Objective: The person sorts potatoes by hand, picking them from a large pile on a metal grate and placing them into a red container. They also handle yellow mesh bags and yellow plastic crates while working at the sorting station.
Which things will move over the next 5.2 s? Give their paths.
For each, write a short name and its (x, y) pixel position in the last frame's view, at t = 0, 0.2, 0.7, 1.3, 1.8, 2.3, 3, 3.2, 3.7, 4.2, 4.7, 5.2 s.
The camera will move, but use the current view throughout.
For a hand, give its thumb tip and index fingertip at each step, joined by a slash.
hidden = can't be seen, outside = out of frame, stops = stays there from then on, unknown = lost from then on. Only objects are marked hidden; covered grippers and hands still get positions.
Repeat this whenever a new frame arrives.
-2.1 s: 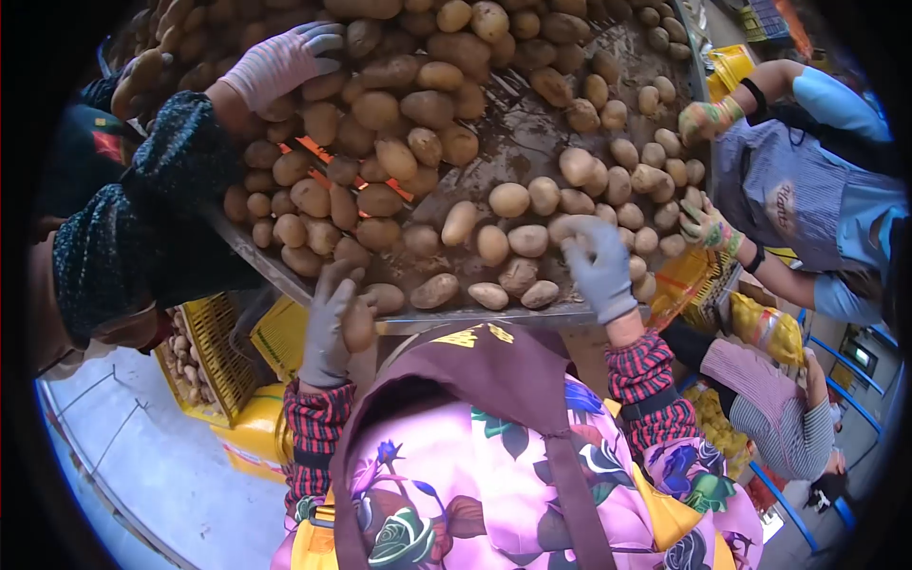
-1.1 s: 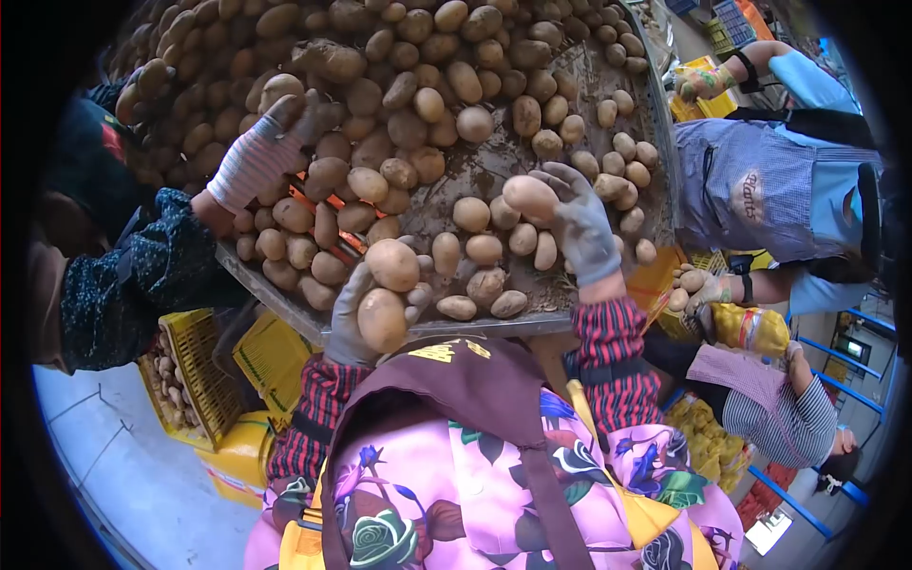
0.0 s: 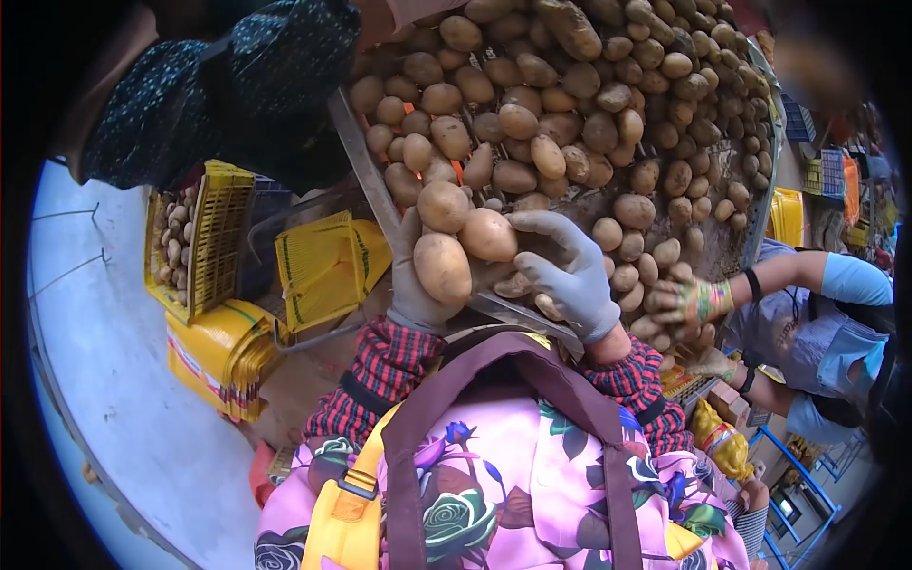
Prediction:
large oval potato: (442, 268) (397, 276) (320, 320) (275, 339) hidden hidden hidden hidden hidden hidden hidden hidden
large round potato: (443, 207) (391, 218) (302, 275) (250, 316) hidden hidden hidden hidden hidden hidden hidden hidden
large oval potato: (487, 235) (438, 246) (351, 285) (289, 305) hidden hidden hidden hidden hidden hidden hidden hidden
large smooth potato: hidden hidden hidden hidden (633, 209) (633, 209) (598, 217) (581, 227) (525, 186) (576, 257) (515, 207) (555, 228)
large yellowish potato: hidden hidden hidden hidden hidden (635, 128) (635, 128) (635, 128) (635, 140) (611, 141) (651, 175) (624, 201)
left hand: (401, 206)/(463, 186) (360, 221)/(417, 201) (277, 288)/(313, 256) (237, 337)/(247, 306) (321, 266)/(329, 253) (576, 184)/(587, 144) (610, 177)/(626, 185) (592, 179)/(616, 195) (548, 132)/(570, 141) (620, 217)/(616, 186) (538, 154)/(574, 157) (590, 168)/(614, 174)
right hand: (524, 257)/(521, 220) (546, 244)/(540, 218) (521, 266)/(513, 232) (552, 269)/(545, 250) (578, 255)/(587, 232) (601, 267)/(616, 232) (664, 199)/(663, 187) (647, 170)/(654, 156) (596, 165)/(604, 138) (612, 152)/(634, 130) (676, 175)/(657, 148) (637, 175)/(639, 163)

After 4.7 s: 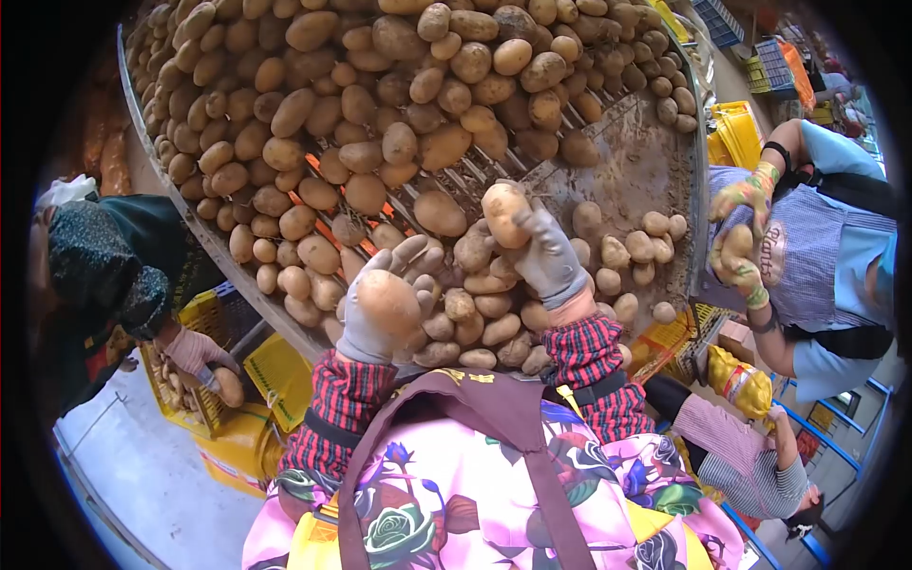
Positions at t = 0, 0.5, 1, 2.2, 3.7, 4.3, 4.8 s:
large smooth potato: (388, 302) (432, 304) (399, 317) (354, 342) hidden hidden hidden
large yellowish potato: (507, 214) (478, 263) (428, 264) (345, 294) hidden hidden hidden
large golden potato: (445, 147) (445, 147) (435, 150) (414, 306) hidden hidden hidden
long brown potato: hidden hidden hidden (453, 194) (453, 194) (431, 231) (412, 264)
left hand: (379, 254)/(416, 236) (424, 251)/(464, 234) (379, 250)/(437, 257) (310, 306)/(347, 273) (422, 326)/(403, 290) (464, 207)/(487, 174) (387, 230)/(422, 228)
right hand: (523, 213)/(505, 180) (473, 238)/(480, 216) (451, 164)/(443, 134) (426, 275)/(379, 277) (438, 327)/(420, 290) (515, 247)/(516, 215) (513, 202)/(514, 176)

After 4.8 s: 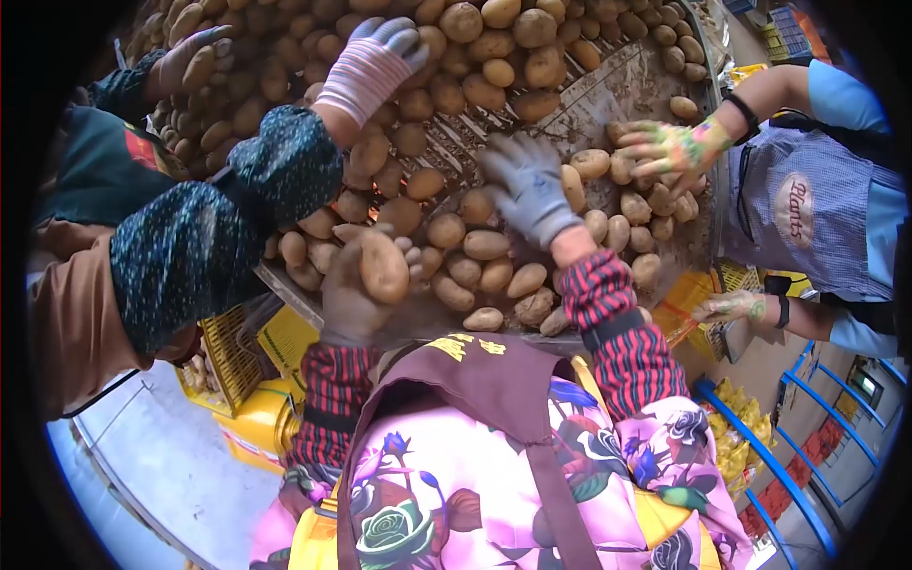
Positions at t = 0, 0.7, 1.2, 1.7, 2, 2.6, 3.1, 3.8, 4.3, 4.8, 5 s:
small blemished potato: hidden hidden hidden (510, 212) (483, 228) (344, 331) (301, 392) (343, 323) (356, 335) (341, 278) (456, 285)
small pale potato: hidden hidden hidden hidden (401, 279) (312, 340) (278, 410) (315, 332) (329, 341) (314, 276) (424, 269)
small golden potato: hidden hidden hidden hidden (398, 314) (333, 364) (303, 422) (330, 357) (342, 368) (322, 310) (414, 310)
pale oval potato: hidden hidden hidden hidden hidden (425, 247) (283, 357) hidden hidden hidden hidden
small round potato: hidden hidden hidden hidden hidden (378, 244) (378, 244) (378, 244) (378, 244) (433, 212) (560, 247)
small brown potato: hidden hidden hidden hidden hidden hidden hidden hidden hidden (463, 280) (570, 308)
left hand: (346, 236)/(387, 227) (446, 297)/(437, 257) (407, 151)/(426, 139) (421, 183)/(428, 159) (366, 261)/(415, 252) (293, 342)/(317, 318) (264, 412)/(273, 388) (289, 331)/(313, 311) (303, 339)/(331, 323) (291, 280)/(326, 260) (393, 249)/(450, 252)
right hand: (499, 183)/(497, 153) (431, 198)/(423, 167) (407, 183)/(403, 161) (524, 215)/(518, 179) (494, 229)/(472, 211) (434, 264)/(416, 241) (320, 327)/(309, 292) (400, 254)/(379, 223) (377, 243)/(357, 212) (416, 247)/(416, 207) (579, 284)/(557, 244)

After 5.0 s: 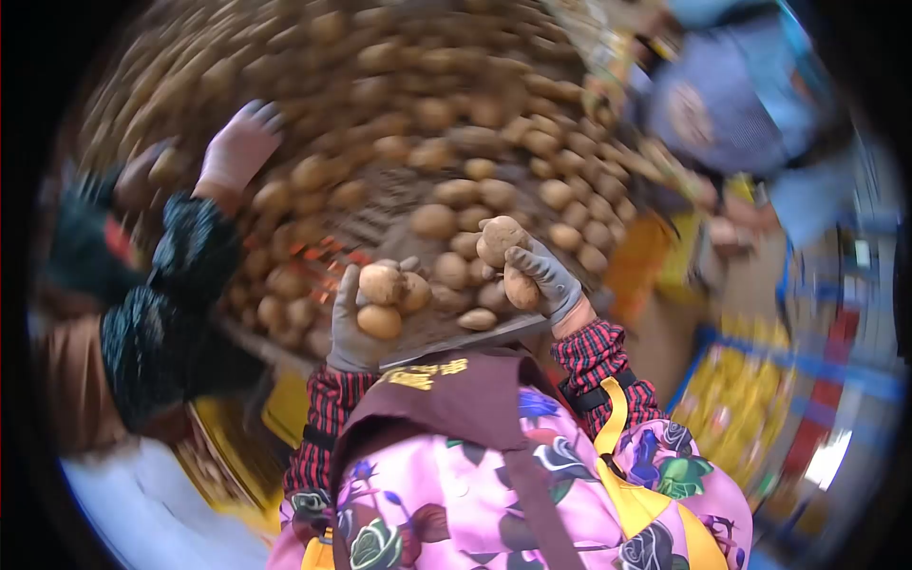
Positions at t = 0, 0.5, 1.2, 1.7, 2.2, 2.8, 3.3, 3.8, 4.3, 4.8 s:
small pale potato: (380, 282) (575, 369) hidden hidden hidden hidden hidden hidden hidden hidden
small golden potato: (379, 321) (552, 377) hidden hidden hidden hidden hidden hidden hidden hidden
small round potato: (502, 239) (567, 391) hidden hidden hidden hidden hidden hidden hidden hidden
small brown potato: (522, 286) (556, 409) hidden hidden hidden hidden hidden hidden hidden hidden
handful of small potatoes: hidden hidden hidden hidden hidden (370, 107) (330, 158) (327, 142) (330, 159) (327, 173)
left hand: (350, 269)/(400, 263) (569, 358)/(566, 370) (387, 238)/(394, 234) (428, 157)/(428, 142) (375, 89)/(376, 80) (366, 83)/(362, 80) (300, 157)/(328, 142) (298, 142)/(328, 125) (310, 175)/(336, 157) (298, 173)/(319, 152)
right hand: (518, 257)/(495, 234) (575, 391)/(569, 388) (402, 181)/(413, 157) (421, 104)/(428, 95) (404, 145)/(411, 131) (451, 110)/(433, 119) (386, 67)/(387, 37) (380, 99)/(385, 70) (331, 169)/(328, 126) (354, 63)/(363, 45)

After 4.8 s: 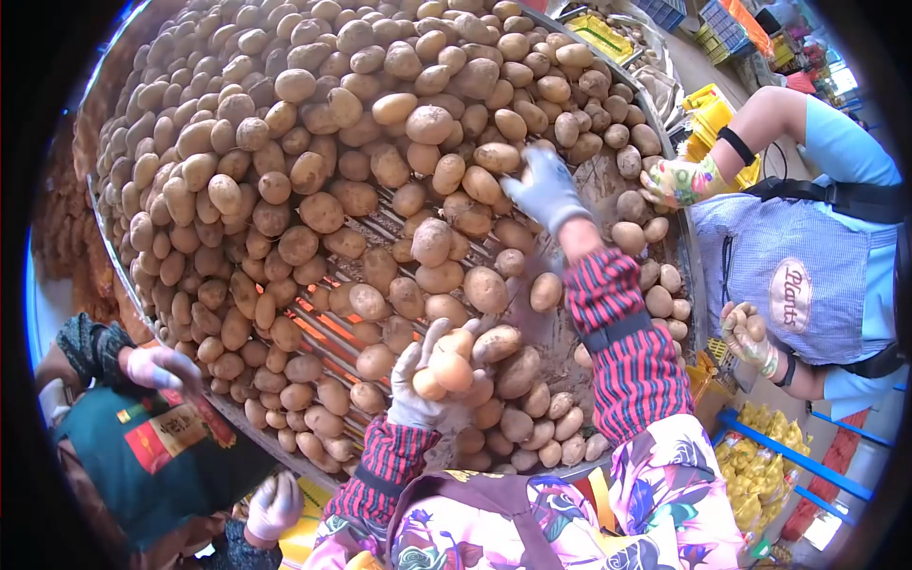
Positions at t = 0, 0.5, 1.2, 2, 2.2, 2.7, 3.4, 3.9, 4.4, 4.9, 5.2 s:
handful of small potatoes: (445, 365) (423, 372) (438, 406) (478, 366) (485, 346) (469, 291) (526, 427) (574, 477) hidden hidden hidden
left hand: (406, 351)/(435, 321) (382, 357)/(410, 329) (427, 391)/(435, 364) (458, 366)/(448, 346) (483, 349)/(467, 322) (510, 306)/(475, 278) (502, 426)/(530, 393) (589, 493)/(587, 475) (554, 453)/(559, 444) (416, 297)/(417, 277) (339, 332)/(350, 314)
right hand: (505, 186)/(522, 158) (498, 145)/(512, 123) (494, 314)/(504, 284) (488, 317)/(488, 292) (492, 291)/(483, 279) (462, 238)/(446, 246) (556, 408)/(523, 378) (601, 469)/(596, 451) (621, 436)/(621, 428) (429, 293)/(427, 264) (361, 214)/(379, 190)

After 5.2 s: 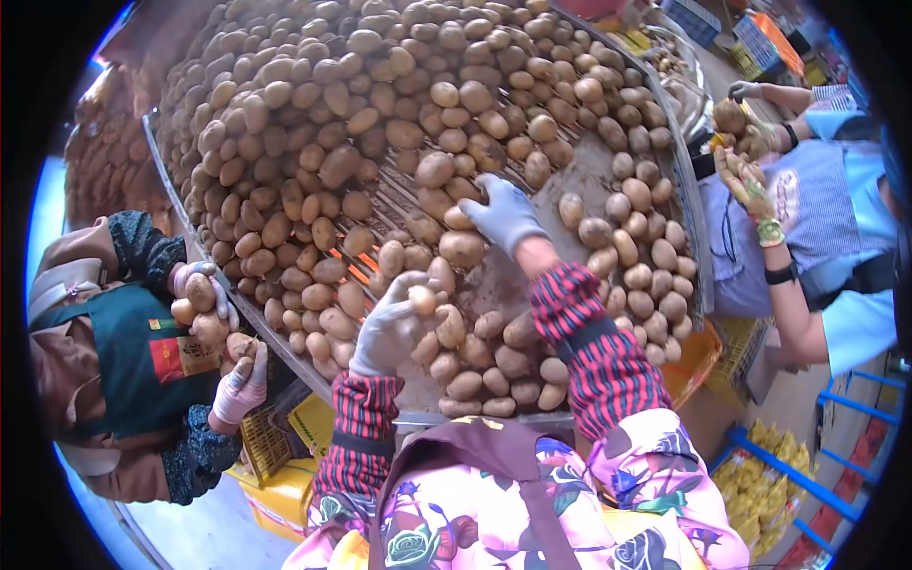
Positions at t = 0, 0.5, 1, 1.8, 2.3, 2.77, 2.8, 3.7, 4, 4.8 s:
small golden potato: (422, 299) (461, 289) (458, 364) (455, 467) hidden hidden hidden hidden hidden hidden
pale oblong potato: (462, 217) (479, 253) (475, 341) (479, 452) hidden hidden hidden hidden hidden hidden
handful of small brown potatoes: hidden hidden hidden hidden hidden hidden hidden (507, 402) (509, 393) (514, 362)
left hand: (416, 295)/(430, 284) (458, 249)/(490, 244) (471, 338)/(485, 317) (461, 426)/(489, 434) (569, 490)/(585, 455) (407, 343)/(410, 321) (408, 343)/(411, 320) (497, 407)/(504, 407) (513, 399)/(518, 386) (484, 324)/(525, 333)
right hand: (461, 208)/(480, 196) (496, 281)/(491, 233) (501, 347)/(490, 314) (470, 473)/(474, 424) (600, 481)/(583, 477) (604, 462)/(609, 453) (597, 441)/(601, 430) (531, 400)/(535, 380) (544, 405)/(554, 383) (596, 327)/(607, 305)

